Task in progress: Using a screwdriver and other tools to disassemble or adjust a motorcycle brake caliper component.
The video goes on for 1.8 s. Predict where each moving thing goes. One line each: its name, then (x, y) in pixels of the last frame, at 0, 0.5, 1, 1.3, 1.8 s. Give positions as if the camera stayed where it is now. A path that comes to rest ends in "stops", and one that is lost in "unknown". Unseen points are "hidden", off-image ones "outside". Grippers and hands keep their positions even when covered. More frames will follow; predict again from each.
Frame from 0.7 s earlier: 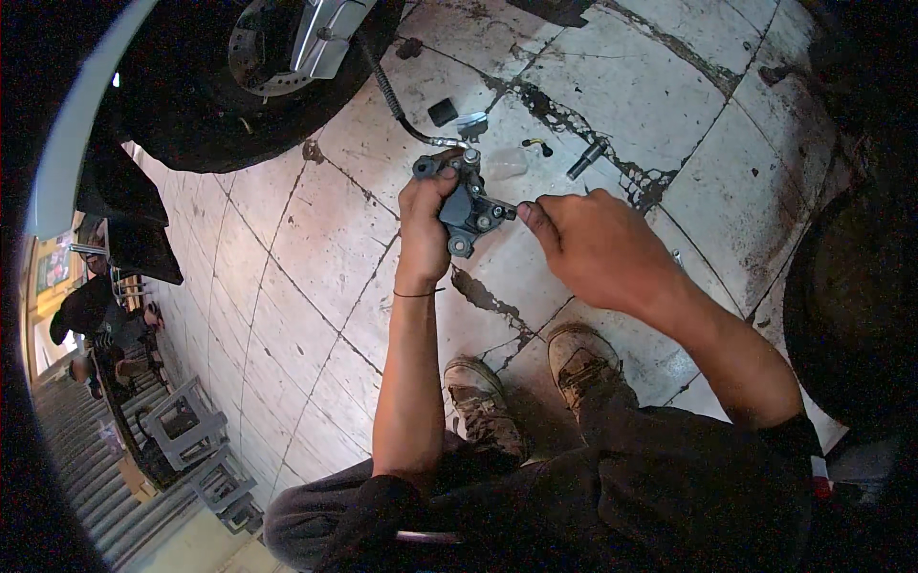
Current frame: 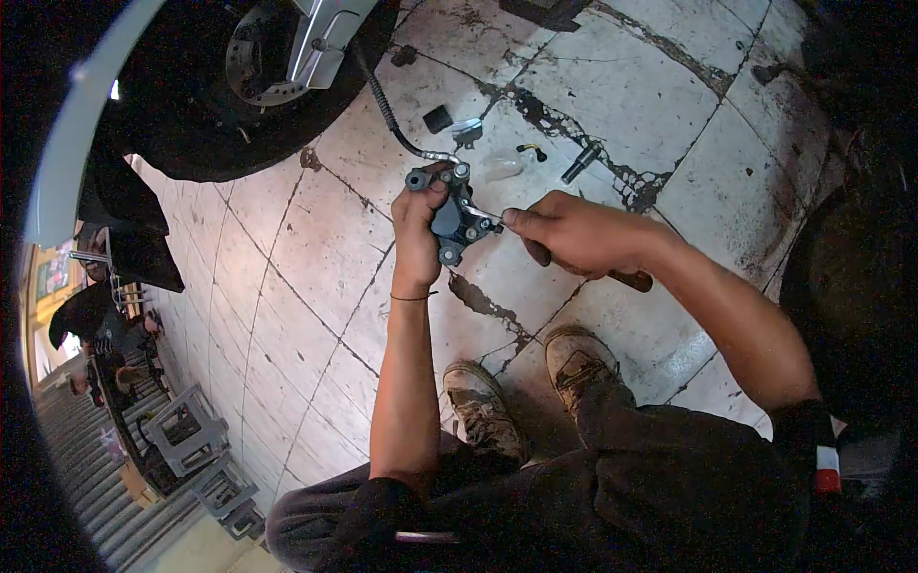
long screwdriver with dark handle: (558, 244) (564, 236) (536, 231) (540, 231) (546, 220)

